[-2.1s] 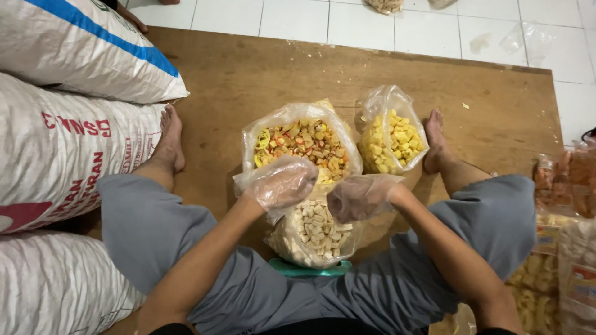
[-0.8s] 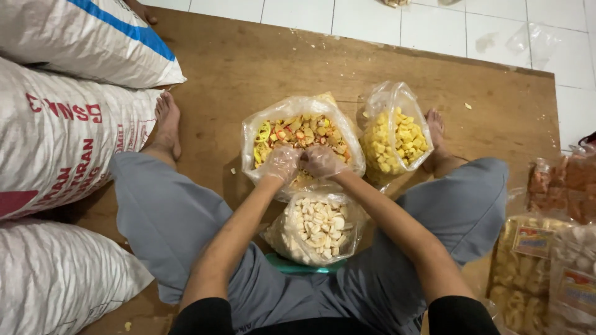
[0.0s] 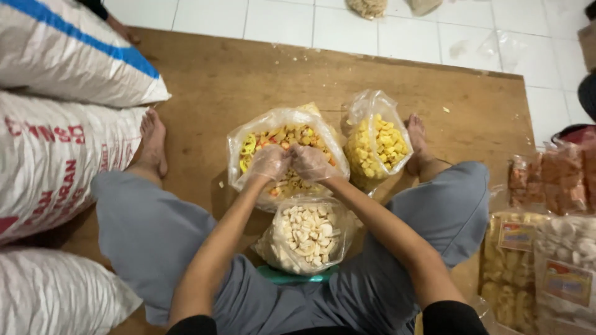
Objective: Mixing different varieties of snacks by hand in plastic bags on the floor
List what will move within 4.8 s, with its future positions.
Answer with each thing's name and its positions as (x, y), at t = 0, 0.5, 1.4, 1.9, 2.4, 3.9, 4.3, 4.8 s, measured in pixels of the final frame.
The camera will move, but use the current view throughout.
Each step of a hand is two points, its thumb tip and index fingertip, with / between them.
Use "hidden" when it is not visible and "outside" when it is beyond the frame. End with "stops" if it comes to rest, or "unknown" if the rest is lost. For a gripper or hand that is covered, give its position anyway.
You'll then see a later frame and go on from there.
left hand: (294, 160)/(286, 167) (304, 153)/(289, 165) (286, 183)/(277, 179) (304, 181)/(302, 161) (289, 167)/(293, 154) (275, 160)/(265, 144) (273, 158)/(269, 154) (276, 143)/(275, 148)
right hand: (290, 156)/(292, 154) (294, 162)/(301, 157) (316, 161)/(313, 157) (305, 119)/(304, 120) (299, 146)/(307, 149) (303, 174)/(311, 169) (303, 169)/(312, 167) (304, 159)/(310, 162)

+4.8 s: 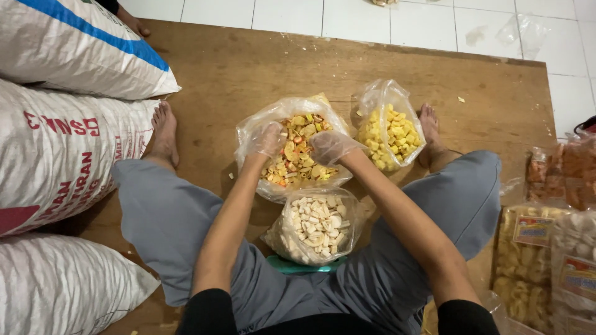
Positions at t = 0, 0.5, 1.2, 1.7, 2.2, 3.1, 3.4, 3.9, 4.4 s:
large clear plastic bag of mixed colorful snacks: (294, 147) (294, 147) (294, 147) (294, 147) (297, 146) (300, 132) (300, 134) (301, 142) (300, 136)
left hand: (285, 134)/(285, 139) (306, 143)/(301, 152) (312, 200)/(306, 203) (287, 173)/(283, 171) (279, 167)/(276, 169) (278, 157)/(274, 161) (279, 166)/(276, 169) (288, 175)/(287, 174) (288, 171)/(286, 167)
right hand: (314, 150)/(319, 153) (307, 152)/(311, 140) (334, 221)/(326, 212) (317, 166)/(319, 166) (328, 179)/(333, 174) (301, 165)/(287, 164) (310, 173)/(297, 163) (304, 134)/(303, 116) (310, 167)/(308, 157)

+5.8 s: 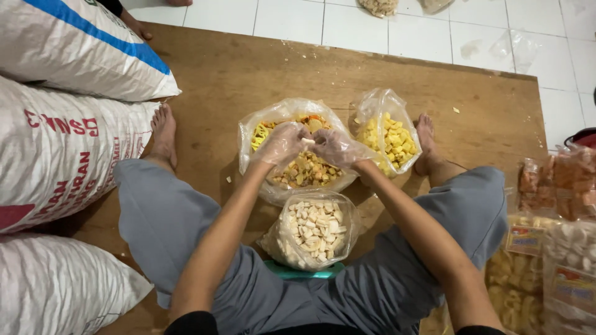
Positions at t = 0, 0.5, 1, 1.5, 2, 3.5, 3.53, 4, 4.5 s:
small white cracker piece: (308, 141) (321, 164) hidden hidden hidden hidden hidden hidden hidden
left hand: (304, 142)/(308, 142) (322, 168)/(321, 165) (317, 175)/(313, 176) (297, 170)/(298, 169) (290, 159)/(293, 163) (322, 201)/(312, 204) (321, 207)/(312, 206) (323, 202)/(341, 199) (303, 152)/(297, 157)
right hand: (310, 154)/(311, 147) (324, 171)/(328, 168) (328, 193)/(327, 192) (305, 172)/(307, 170) (298, 172)/(301, 169) (342, 217)/(342, 210) (343, 220)/(344, 213) (350, 191)/(356, 189) (315, 165)/(312, 161)

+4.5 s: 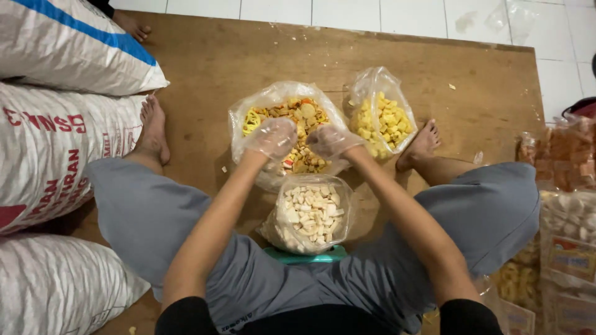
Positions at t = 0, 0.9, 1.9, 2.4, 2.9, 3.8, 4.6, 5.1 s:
left hand: (296, 138)/(290, 143) (294, 152)/(293, 155) (308, 142)/(307, 139) (316, 185)/(309, 166) (280, 143)/(289, 151) (268, 154)/(263, 143) (287, 145)/(281, 135) (278, 138)/(269, 120)
right hand: (309, 151)/(306, 147) (299, 159)/(303, 154) (309, 151)/(307, 144) (320, 197)/(317, 191) (323, 212)/(317, 210) (315, 166)/(320, 158) (291, 154)/(294, 134) (307, 130)/(306, 125)

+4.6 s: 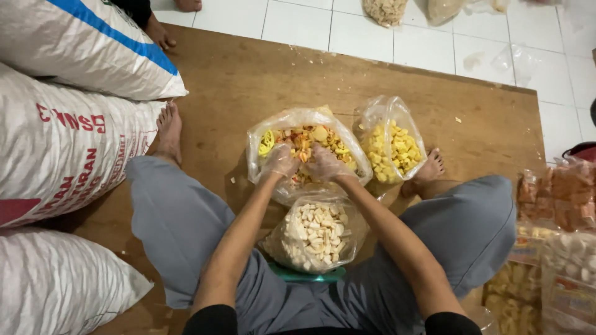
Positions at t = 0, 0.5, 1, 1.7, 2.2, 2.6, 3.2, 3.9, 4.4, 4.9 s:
left hand: (299, 160)/(294, 150) (291, 152)/(284, 134) (306, 162)/(305, 156) (305, 169)/(305, 165) (319, 146)/(317, 152) (336, 210)/(325, 208) (321, 187)/(318, 186) (318, 161)/(323, 148) (308, 159)/(310, 149) (312, 160)/(325, 145)
right hand: (303, 169)/(307, 150) (321, 147)/(320, 142) (317, 180)/(326, 175) (324, 171)/(328, 169) (329, 150)/(325, 148) (352, 204)/(344, 203) (347, 172)/(341, 166) (348, 161)/(346, 154) (339, 168)/(347, 168) (331, 171)/(331, 153)

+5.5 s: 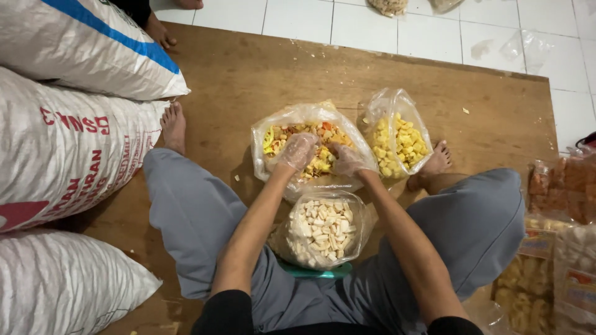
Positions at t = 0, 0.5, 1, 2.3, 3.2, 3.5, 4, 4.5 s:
left hand: (315, 152)/(316, 153) (316, 138)/(315, 138) (323, 160)/(321, 159) (306, 155)/(292, 152) (308, 141)/(304, 139) (313, 135)/(309, 138) (331, 204)/(317, 203) (316, 178)/(309, 170)
right hand: (329, 162)/(326, 149) (314, 145)/(320, 141) (322, 166)/(328, 163) (330, 154)/(325, 148) (295, 139)/(301, 137) (312, 146)/(312, 141) (338, 205)/(339, 202) (333, 169)/(342, 172)

